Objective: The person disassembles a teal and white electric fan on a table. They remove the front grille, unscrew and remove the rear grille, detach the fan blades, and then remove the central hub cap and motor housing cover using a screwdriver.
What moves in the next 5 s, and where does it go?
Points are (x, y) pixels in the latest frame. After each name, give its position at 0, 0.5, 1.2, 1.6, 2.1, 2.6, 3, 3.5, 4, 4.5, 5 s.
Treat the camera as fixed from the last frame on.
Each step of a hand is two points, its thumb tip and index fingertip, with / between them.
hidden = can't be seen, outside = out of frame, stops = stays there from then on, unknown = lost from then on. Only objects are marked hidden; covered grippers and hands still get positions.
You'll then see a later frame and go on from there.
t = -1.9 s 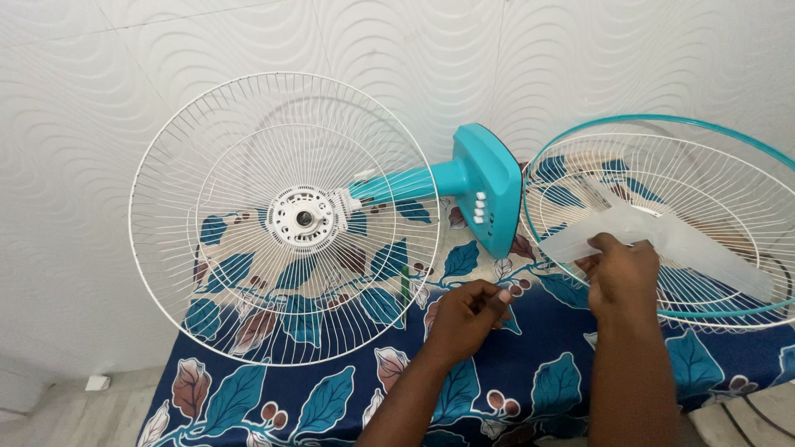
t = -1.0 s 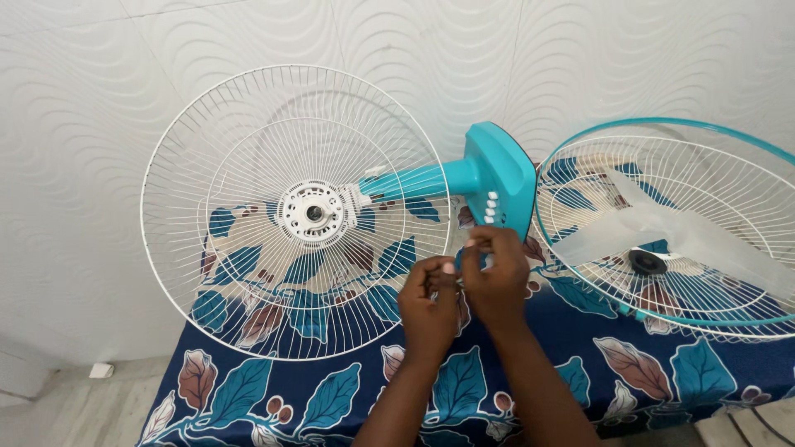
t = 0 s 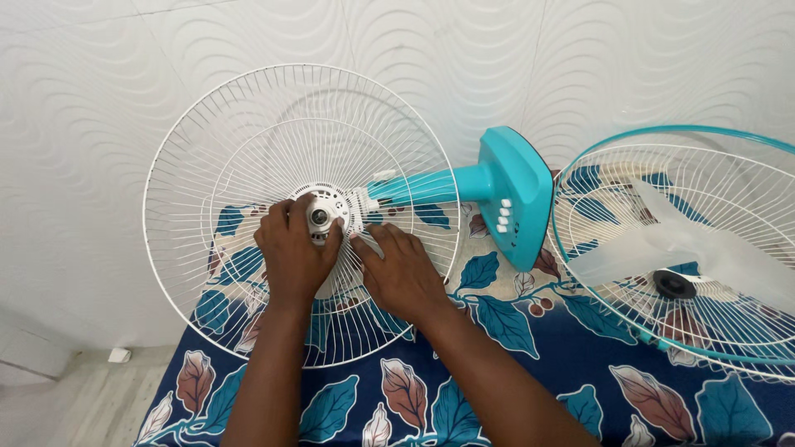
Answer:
left hand: (339, 226)/(308, 196) (337, 214)/(306, 202) (324, 220)/(296, 203) (325, 219)/(297, 204) (328, 221)/(301, 233) (322, 225)/(305, 209) (327, 226)/(302, 201) (327, 226)/(300, 227) (325, 227)/(301, 203) stops
right hand: (368, 270)/(356, 238) (365, 267)/(358, 235) (332, 240)/(331, 204) (321, 235)/(328, 204) (336, 229)/(332, 207) (336, 232)/(335, 218) stops

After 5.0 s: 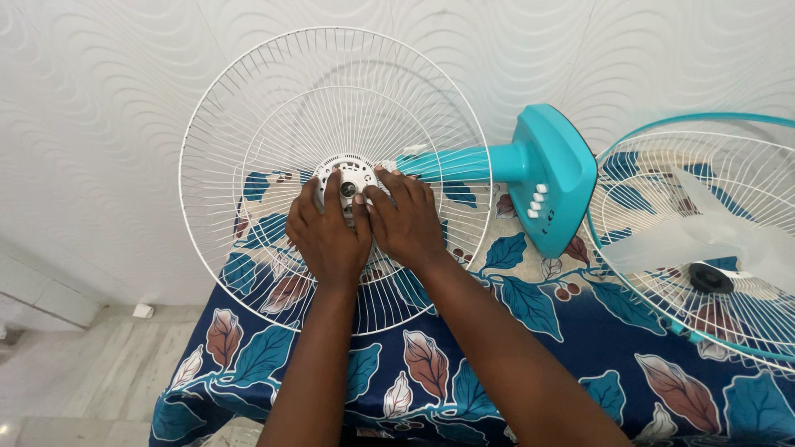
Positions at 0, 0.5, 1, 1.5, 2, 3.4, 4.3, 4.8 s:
left hand: (357, 200)/(335, 176) (357, 201)/(335, 177) (357, 201)/(334, 177) (355, 199)/(332, 176) (356, 199)/(326, 186) (355, 199)/(332, 201) (357, 200)/(337, 206) (358, 200)/(327, 190)

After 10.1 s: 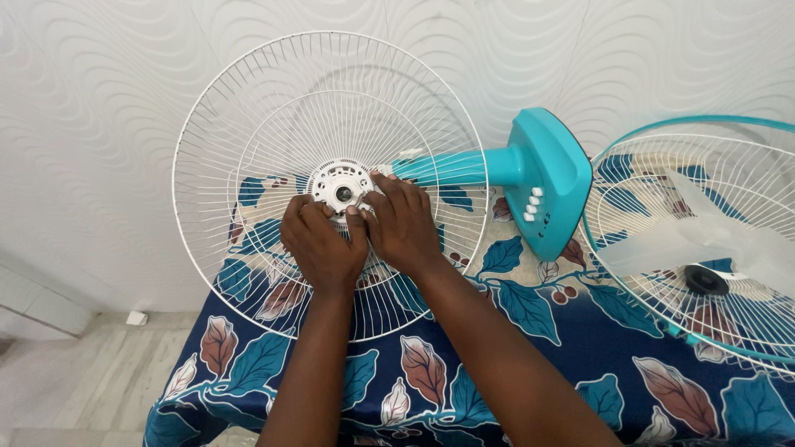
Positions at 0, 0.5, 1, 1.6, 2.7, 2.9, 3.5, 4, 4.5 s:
left hand: (353, 208)/(326, 212) (352, 209)/(327, 213) (353, 207)/(321, 195) (355, 207)/(323, 185) (362, 209)/(318, 189) (359, 209)/(325, 211) (357, 209)/(325, 202) (358, 211)/(332, 214) (359, 207)/(322, 200)

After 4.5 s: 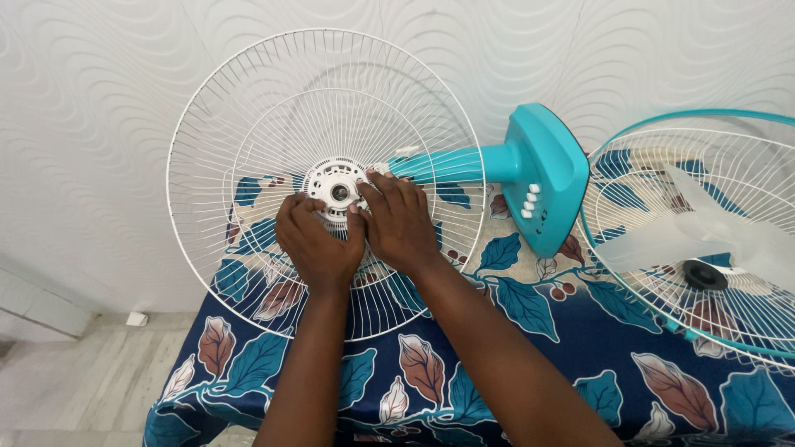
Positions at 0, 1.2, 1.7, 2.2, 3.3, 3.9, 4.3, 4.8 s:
white plastic lock nut: (339, 191) (340, 190) (341, 195) (352, 228) (542, 243) (677, 248) (707, 270) (708, 283)
left hand: (354, 206)/(317, 200) (359, 202)/(316, 181) (368, 208)/(320, 188) (374, 242)/(327, 220) (419, 254)/(406, 228) (532, 281)/(531, 255) (536, 281)/(532, 254) (516, 274)/(508, 248)
right hand: (362, 211)/(362, 183) (365, 208)/(363, 182) (376, 213)/(376, 174) (380, 237)/(383, 208) (554, 242)/(558, 228) (686, 253)/(706, 247) (712, 274)/(730, 284) (718, 255)/(722, 263)

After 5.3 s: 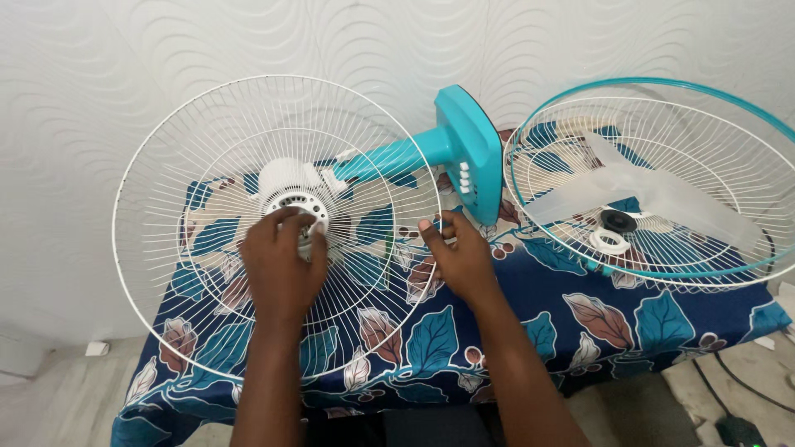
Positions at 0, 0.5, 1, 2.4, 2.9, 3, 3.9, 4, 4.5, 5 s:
white wire rear grille: (288, 223) (286, 226) (296, 230) (347, 221) (412, 223) (439, 217) (633, 187) (654, 182) (693, 190) (670, 186)
left hand: (319, 230)/(308, 219) (145, 278)/(159, 280) (151, 278)/(177, 278) (194, 255)/(219, 255) (252, 235)/(279, 235) (276, 223)/(300, 222) (392, 191)/(412, 189) (395, 195)/(412, 193) (395, 202)/(407, 199) (333, 203)/(332, 197)
right hand: (423, 227)/(436, 219) (426, 208)/(417, 211) (460, 162)/(505, 128) (523, 205)/(505, 173) (595, 226)/(586, 183) (629, 233)/(622, 189) outside/(791, 243) outside outside (746, 269)/outside

